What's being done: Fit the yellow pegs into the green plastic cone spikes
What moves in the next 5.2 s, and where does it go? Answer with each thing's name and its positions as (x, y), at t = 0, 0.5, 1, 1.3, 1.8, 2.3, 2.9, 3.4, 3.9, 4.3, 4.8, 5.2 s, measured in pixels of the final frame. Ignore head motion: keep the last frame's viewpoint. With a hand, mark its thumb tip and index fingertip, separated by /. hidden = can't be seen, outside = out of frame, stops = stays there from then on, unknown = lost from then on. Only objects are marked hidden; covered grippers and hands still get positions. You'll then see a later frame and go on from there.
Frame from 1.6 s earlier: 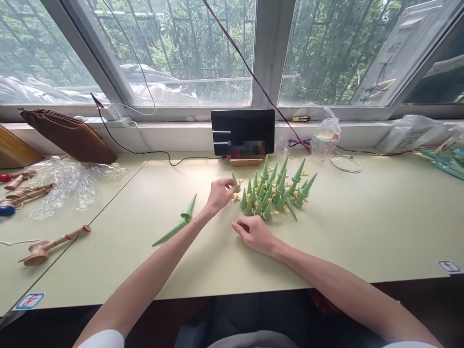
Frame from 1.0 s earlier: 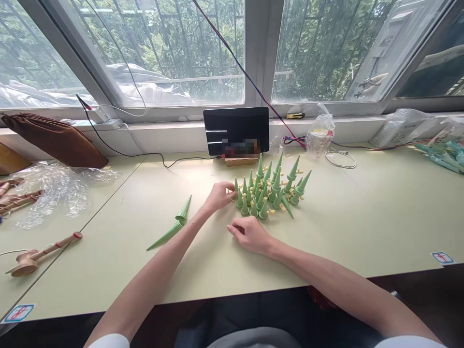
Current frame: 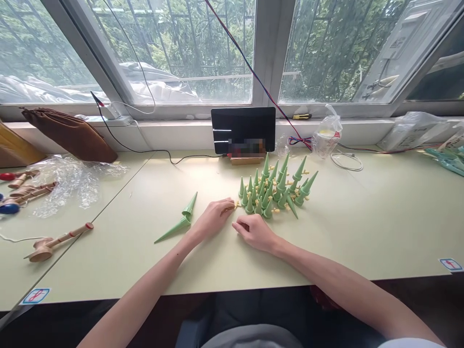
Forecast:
green plastic cone spike: (191, 206) (192, 204) (194, 203) (201, 199) (214, 180) (213, 191) (207, 191) (207, 192) (215, 197) (221, 200) (223, 204) (224, 206)
small yellow peg: hidden hidden hidden hidden hidden hidden hidden (226, 209) (232, 218) (237, 225) (235, 217) (235, 215)
left hand: (234, 208)/(239, 213) (200, 200)/(197, 197) (199, 206)/(198, 202) (205, 202)/(204, 196) (215, 187)/(214, 178) (216, 196)/(217, 199) (213, 194)/(215, 199) (213, 194)/(216, 200) (220, 200)/(220, 207) (227, 206)/(221, 213) (228, 207)/(222, 213) (230, 208)/(223, 215)
right hand: (235, 224)/(246, 233) (235, 224)/(246, 233) (236, 224)/(247, 233) (235, 224)/(246, 233) (237, 223)/(238, 229) (231, 226)/(239, 234) (234, 212)/(222, 203) (237, 215)/(226, 209) (236, 228)/(233, 229) (236, 229)/(233, 228) (235, 222)/(232, 217) (240, 217)/(235, 210)

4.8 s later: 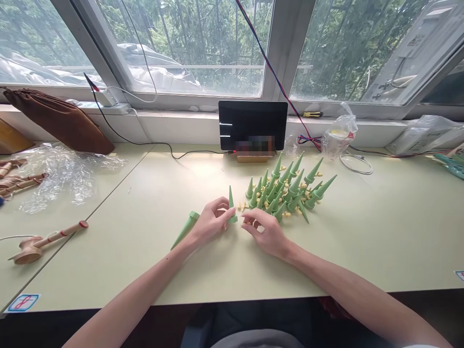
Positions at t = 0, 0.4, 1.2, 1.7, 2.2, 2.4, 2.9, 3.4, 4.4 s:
left hand: (238, 209)/(229, 214) (240, 209)/(231, 217) (242, 213)/(232, 220) (241, 211)/(233, 218) (239, 210)/(233, 216) (242, 215)/(238, 213) (241, 219)/(241, 209) (241, 221)/(242, 210) (241, 221)/(245, 210)
right hand: (245, 225)/(241, 219) (251, 219)/(245, 212) (249, 220)/(245, 214) (248, 220)/(244, 216) (249, 220)/(242, 218) (250, 218)/(244, 216) (249, 219)/(245, 215) (248, 220)/(246, 217) (250, 213)/(247, 219)

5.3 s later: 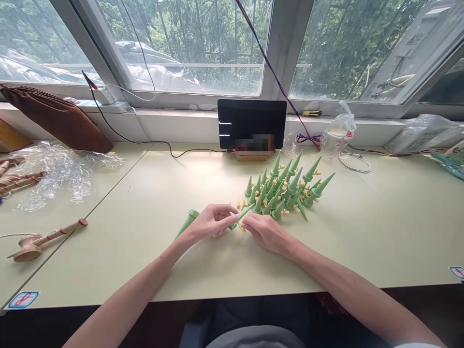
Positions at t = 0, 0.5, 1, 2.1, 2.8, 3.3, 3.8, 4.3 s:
small yellow peg: (242, 227) (243, 228) (245, 225) (247, 219) (247, 222) (244, 230) stops
left hand: (239, 217)/(240, 221) (238, 228)/(240, 226) (239, 227)/(243, 221) (239, 220)/(244, 208) unknown
right hand: (245, 225)/(246, 232) (245, 226)/(248, 235) (245, 219)/(251, 230) (246, 213)/(248, 227) (246, 214)/(255, 227) (243, 223)/(252, 236) (242, 230)/(251, 240) (243, 225)/(254, 236)

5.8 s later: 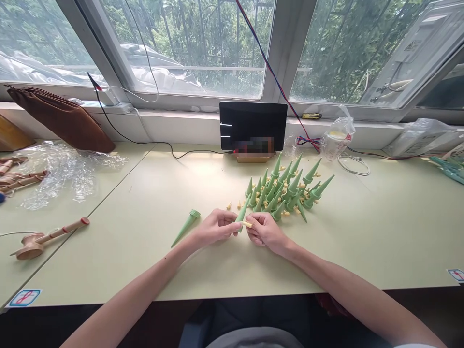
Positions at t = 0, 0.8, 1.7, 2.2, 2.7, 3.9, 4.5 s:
left hand: (244, 225)/(237, 234) (244, 232)/(224, 233) (244, 226)/(244, 229) (244, 228)/(233, 239) (245, 226)/(236, 235) (245, 225)/(241, 235) (243, 219)/(239, 224)
right hand: (245, 216)/(252, 230) (245, 226)/(252, 238) (247, 216)/(253, 228) (243, 220)/(252, 233) (245, 213)/(252, 228) (245, 220)/(252, 229) (243, 220)/(249, 230)

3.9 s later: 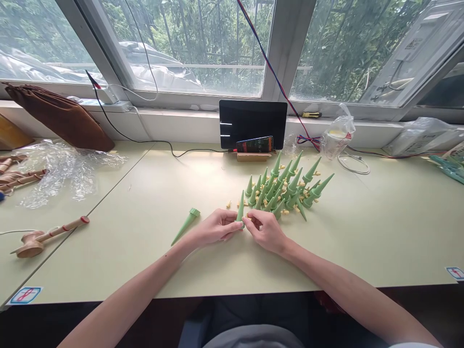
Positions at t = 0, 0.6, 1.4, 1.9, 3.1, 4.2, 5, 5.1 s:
green plastic cone spike: (241, 210) (239, 210) (224, 213) (223, 215) (223, 223) (223, 213) (227, 208) (228, 204)
small yellow peg: (245, 221) (243, 221) (231, 220) (230, 219) (230, 220) (231, 218) (233, 217) (233, 215)
small yellow peg: (228, 206) (228, 206) (228, 206) (228, 206) (239, 206) (241, 216) stops
left hand: (244, 224)/(240, 234) (242, 217)/(239, 222) (226, 212)/(226, 209) (224, 201)/(224, 204) (240, 206)/(237, 210) (230, 206)/(227, 211) (231, 208)/(231, 201) (232, 205)/(231, 200)
right hand: (245, 219)/(251, 228) (242, 219)/(249, 229) (243, 217)/(240, 216) (244, 217)/(245, 224) (243, 219)/(242, 220) stops

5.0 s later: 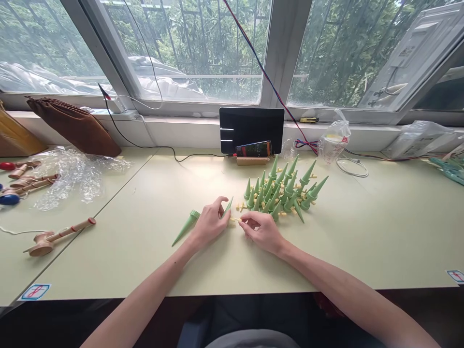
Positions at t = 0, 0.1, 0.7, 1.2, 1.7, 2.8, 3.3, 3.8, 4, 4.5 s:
green plastic cone spike: (227, 210) (228, 207) (227, 206) (230, 206) (232, 208) (234, 208) stops
right hand: (240, 223)/(239, 224) (241, 222)/(241, 222) (245, 219)/(243, 219) (245, 221)/(243, 220) (243, 221)/(242, 218) (242, 220)/(243, 226) (241, 220)/(249, 232) (241, 221)/(246, 232) stops

